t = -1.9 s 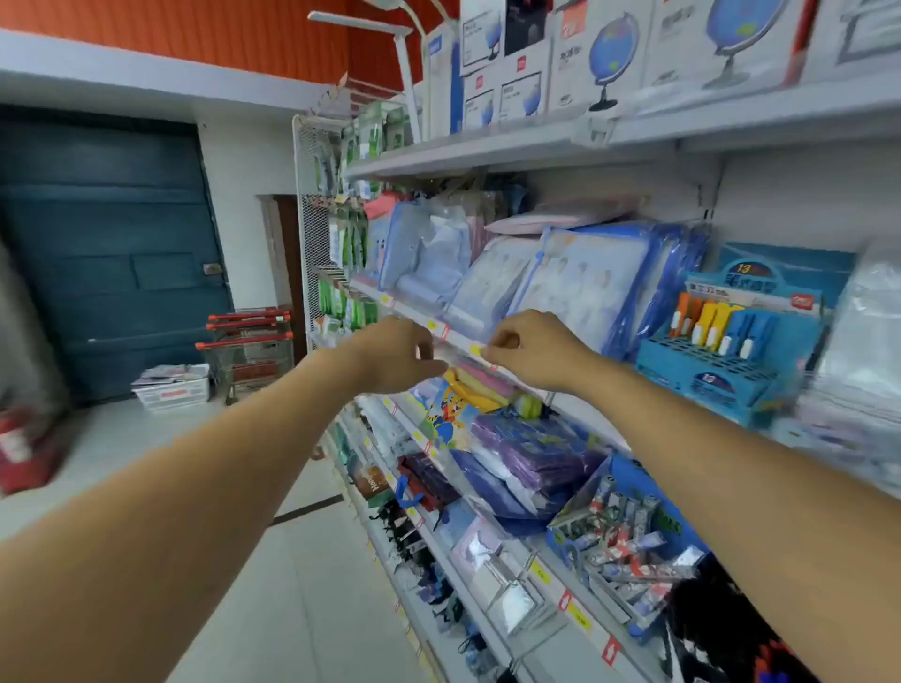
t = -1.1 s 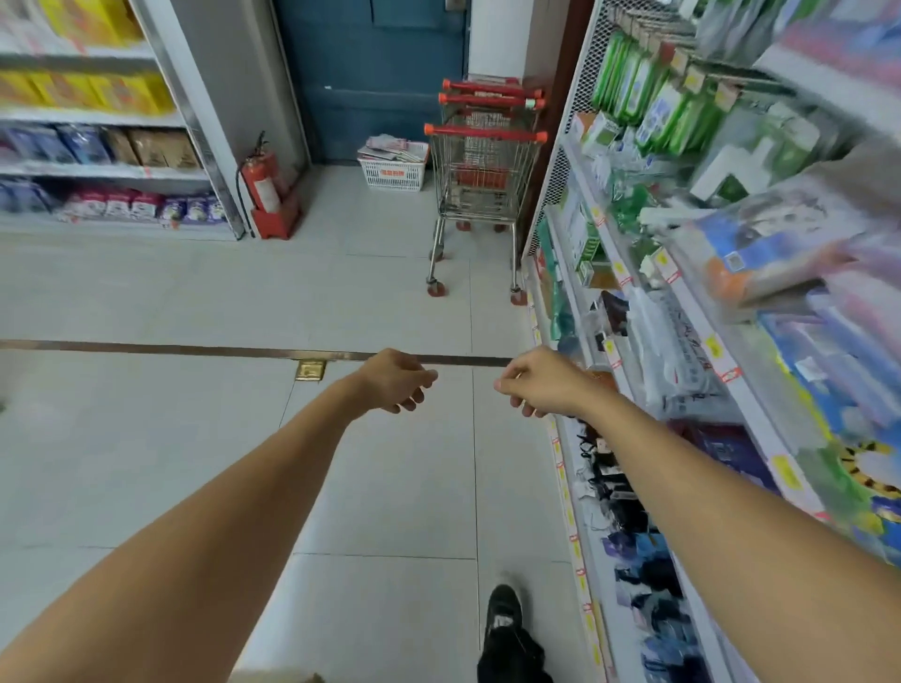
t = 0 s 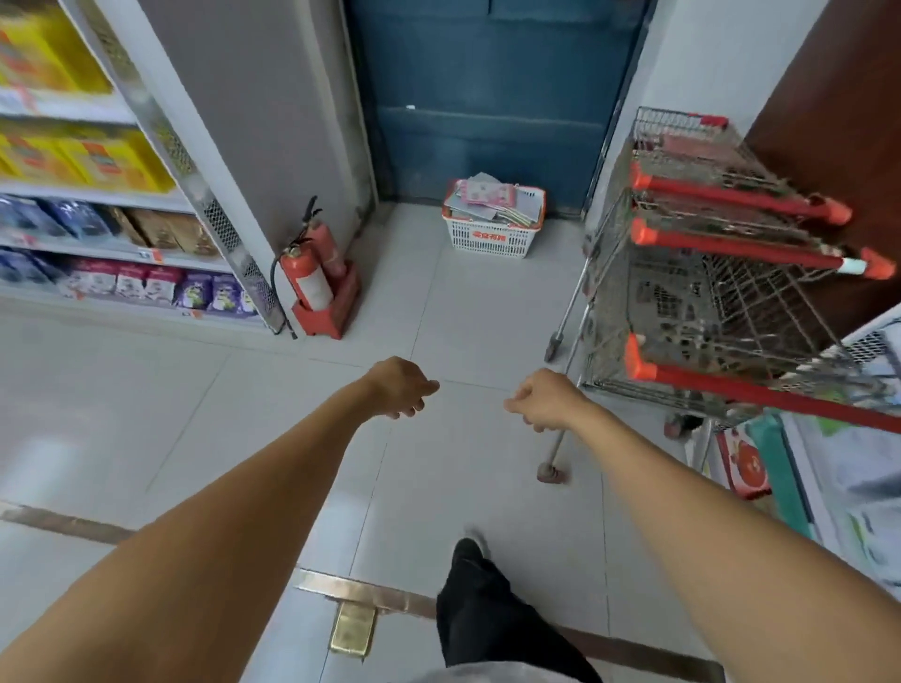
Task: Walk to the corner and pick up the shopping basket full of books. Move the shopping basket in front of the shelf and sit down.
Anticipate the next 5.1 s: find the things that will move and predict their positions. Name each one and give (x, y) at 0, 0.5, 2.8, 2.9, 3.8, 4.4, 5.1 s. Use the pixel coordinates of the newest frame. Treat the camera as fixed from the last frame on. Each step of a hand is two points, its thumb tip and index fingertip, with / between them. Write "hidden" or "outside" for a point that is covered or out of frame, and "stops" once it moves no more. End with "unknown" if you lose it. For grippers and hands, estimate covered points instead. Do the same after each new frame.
white shopping basket with orange handles: (493, 223) (493, 223) (503, 206) (504, 199) (444, 302) (391, 531) outside
pink cartoon notebook: (487, 193) (487, 193) (492, 205) (495, 191) (461, 288) (426, 527) outside
white notebook with purple witch cartoons: hidden hidden (536, 189) (534, 169) (420, 307) (305, 569) outside
pale green notebook with a man in a dark coat: hidden hidden (502, 165) (510, 148) (508, 270) (474, 581) outside
left hand: (436, 383)/(429, 396) (430, 188)/(425, 197) unknown
right hand: (506, 405)/(525, 422) (485, 207)/(492, 218) (542, 182)/(548, 196) (542, 178)/(545, 188) (411, 320)/(397, 330) (282, 560)/(247, 569) outside

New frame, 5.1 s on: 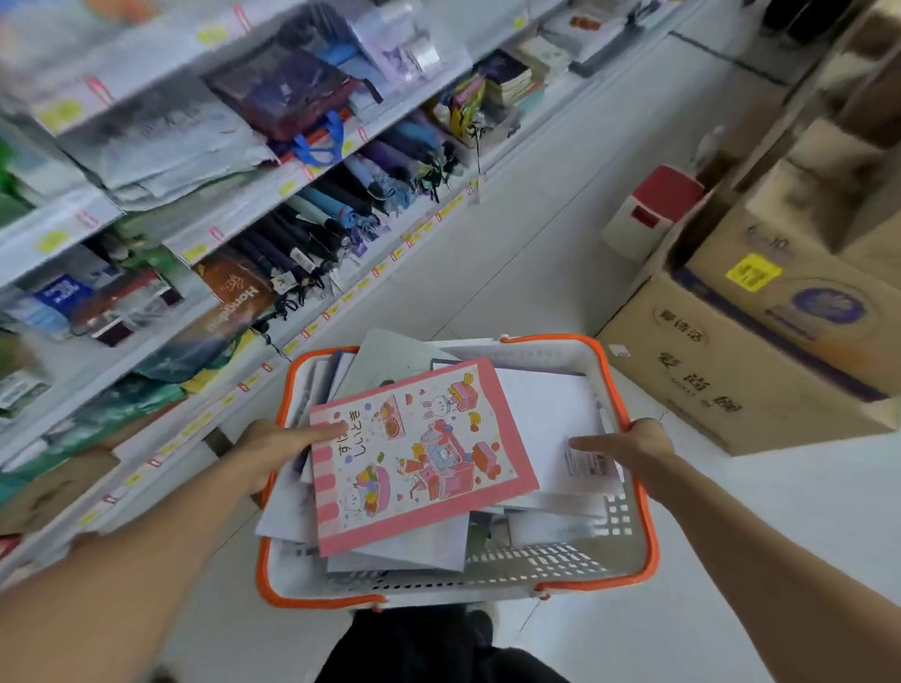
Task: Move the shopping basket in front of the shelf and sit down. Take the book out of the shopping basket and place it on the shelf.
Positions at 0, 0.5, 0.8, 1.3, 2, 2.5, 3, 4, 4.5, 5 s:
white shopping basket with orange handles: (455, 472) (486, 261) (515, 175) (537, 107) (572, 73) (568, 85) (568, 133) (549, 152) (557, 154) (557, 154)
pink cartoon notebook: (418, 456) (464, 231) (497, 146) (523, 78) (563, 50) (564, 62) (566, 118) (546, 143) (548, 138) (545, 127)
white notebook with purple witch cartoons: (553, 427) (560, 201) (575, 114) (584, 42) (602, 11) (594, 23) (586, 86) (565, 112) (572, 107) (572, 107)
pale green notebook with a man in a dark coat: (390, 363) (447, 115) (484, 29) outside outside outside (548, 72) (530, 101) (585, 93) (585, 93)
left hand: (346, 426)/(307, 441) (414, 200)/(377, 235) (449, 133)/(427, 146) (482, 62)/(455, 93) (538, 36)/(519, 80) (541, 51)/(532, 84) (551, 113)/(543, 144) (527, 148)/(503, 168) (555, 136)/(521, 134) (537, 124)/(509, 123)
right hand: (571, 441)/(608, 443) (568, 214)/(596, 226) (580, 124)/(604, 131) (592, 53)/(608, 62) (605, 18)/(622, 23) (601, 34)/(613, 35) (590, 91)/(601, 89) (568, 112)/(575, 113) (547, 121)/(543, 125) (541, 107)/(535, 110)

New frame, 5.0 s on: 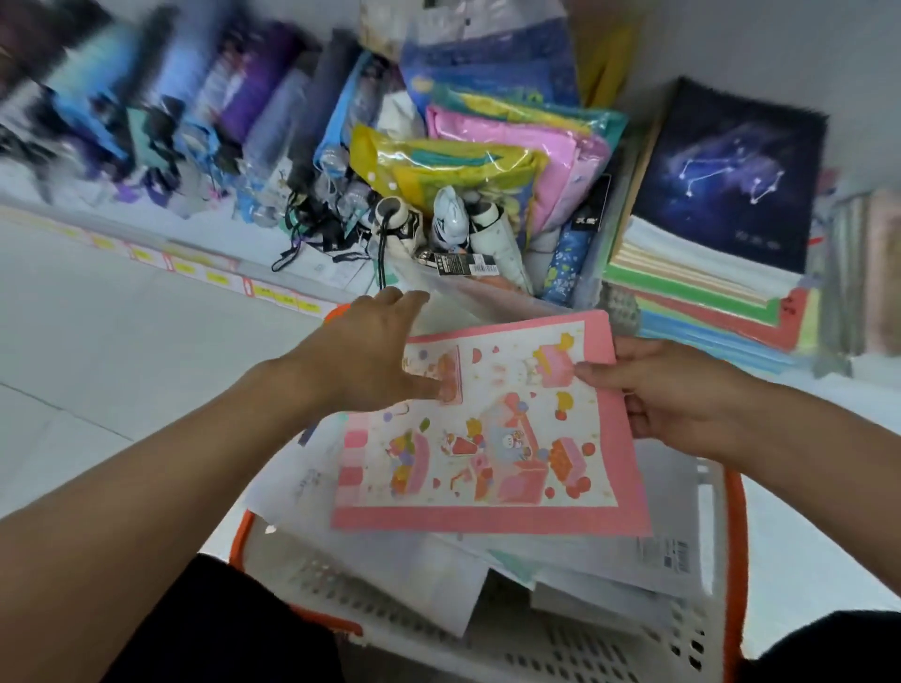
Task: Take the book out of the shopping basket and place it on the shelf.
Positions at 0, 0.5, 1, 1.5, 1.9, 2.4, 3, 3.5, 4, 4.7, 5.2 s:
pink cartoon notebook: (490, 428) (470, 246) (320, 266) (238, 195) (61, 124) hidden hidden (435, 186) hidden outside outside
white notebook with purple witch cartoons: (655, 514) (655, 514) (590, 517) hidden hidden hidden hidden (390, 423) hidden outside outside
left hand: (455, 389)/(428, 294) (430, 262)/(446, 270) (317, 285)/(327, 273) (214, 199)/(226, 174) (8, 105)/(95, 74) outside outside (334, 341)/(353, 306) (149, 114)/(168, 54) outside outside
right hand: (570, 372)/(556, 359) (592, 301)/(574, 283) (554, 478)/(564, 391) (703, 277)/(560, 185) (61, 61)/outside outside (439, 130)/outside (494, 369)/(497, 318) (503, 141)/(483, 64) outside outside

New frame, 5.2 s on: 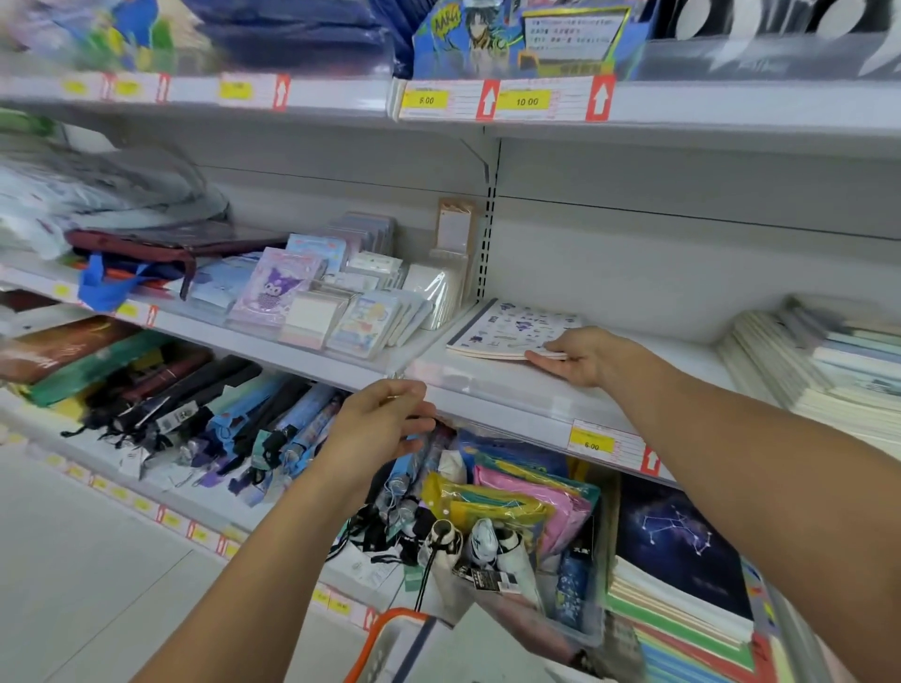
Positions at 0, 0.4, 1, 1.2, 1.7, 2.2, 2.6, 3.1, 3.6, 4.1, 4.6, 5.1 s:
white notebook with purple witch cartoons: (517, 331) (516, 334) (515, 350) stops
pale green notebook with a man in a dark coat: (479, 655) (479, 655) outside outside (505, 609) (430, 622) (479, 593) (541, 479) (504, 568) (515, 449) (517, 503) (498, 337)
white notebook with small jar doodle: outside outside outside outside outside outside outside outside outside (520, 619) (530, 404) (508, 320)
left hand: (420, 387)/(426, 391) (430, 419)/(436, 426) outside outside (466, 604)/(458, 602) (404, 587)/(422, 553) (539, 614)/(494, 579) (436, 605)/(422, 504) (439, 675)/(450, 615) (439, 569)/(444, 539) (453, 376)/(459, 383) (371, 387)/(388, 400)
right hand: (539, 346)/(540, 342) (544, 351)/(541, 344) outside outside (549, 645)/(532, 623) outside (509, 615)/(481, 597) (531, 639)/(542, 582) (529, 666)/(536, 619) (537, 572)/(534, 536) (580, 466)/(571, 451) (549, 346)/(544, 339)

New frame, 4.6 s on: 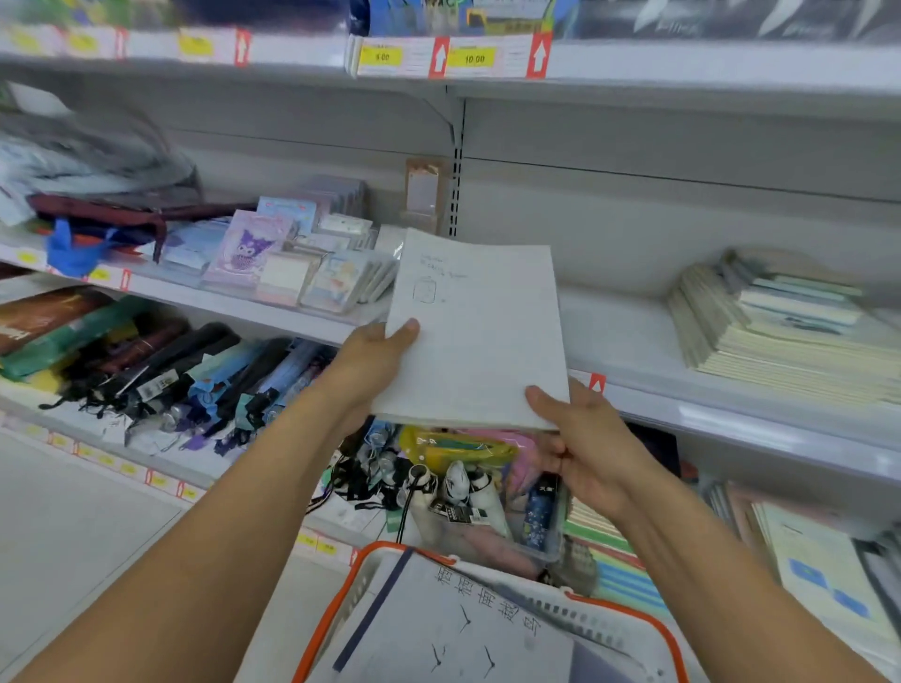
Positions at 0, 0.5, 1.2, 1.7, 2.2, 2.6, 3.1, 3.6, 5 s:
pale green notebook with a man in a dark coat: (472, 423) (463, 290) hidden hidden hidden hidden hidden hidden hidden
white notebook with small jar doodle: (476, 331) (470, 274) (474, 299) stops
white notebook with bird drawings: (458, 631) (458, 631) (458, 631) (465, 679) (468, 586) (425, 519) (393, 527) (425, 533) (481, 437)
blue notebook with clouds: (605, 665) (605, 665) (605, 665) (605, 665) (605, 665) (605, 665) outside (442, 615) (456, 537)
left hand: (415, 318)/(422, 327) (341, 331)/(358, 344) (415, 439)/(398, 459) (401, 539)/(392, 543) (398, 556)/(332, 596) (419, 501)/(418, 492) (399, 478)/(403, 449) (453, 500)/(465, 469) (408, 532)/(421, 498)
right hand: (526, 391)/(520, 380) (509, 299)/(504, 291) (458, 340)/(467, 347) (482, 681)/(508, 610) (515, 575)/(501, 537) (487, 610)/(496, 572) (543, 674)/(551, 638) (457, 530)/(449, 521) (487, 506)/(492, 483)

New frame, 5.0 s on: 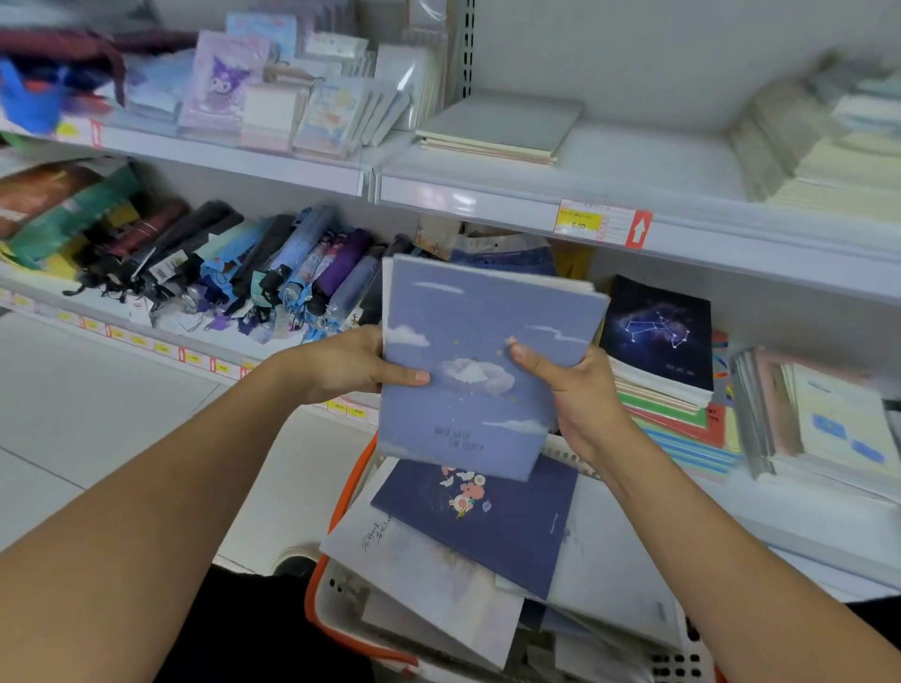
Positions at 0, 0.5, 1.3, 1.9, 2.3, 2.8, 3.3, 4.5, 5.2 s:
white notebook with bird drawings: (507, 273) (362, 48) (472, 108) hidden hidden hidden hidden hidden hidden
blue notebook with clouds: (481, 369) (474, 154) (502, 98) (504, 116) stops
navy notebook with flowers: (481, 510) (481, 510) (481, 510) (481, 510) (472, 500) (480, 423) (423, 371) (504, 268) (483, 317)
white notebook with blue lettering: (612, 563) (612, 563) (612, 563) (612, 563) (612, 563) (612, 563) (573, 551) (443, 423) (483, 412)
left hand: (430, 380)/(443, 351) (423, 196)/(399, 172) (367, 136)/(382, 135) (447, 299)/(448, 311) (459, 417)/(439, 428) (456, 431)/(377, 468) (422, 348)/(417, 339) (504, 367)/(506, 313) (435, 384)/(445, 341)
right hand: (512, 353)/(518, 331) (531, 230)/(527, 205) (527, 104)/(519, 103) (439, 310)/(457, 310) (506, 509)/(525, 448) (549, 425)/(553, 419) (526, 541)/(537, 457) (507, 270)/(506, 277) (509, 397)/(522, 371)

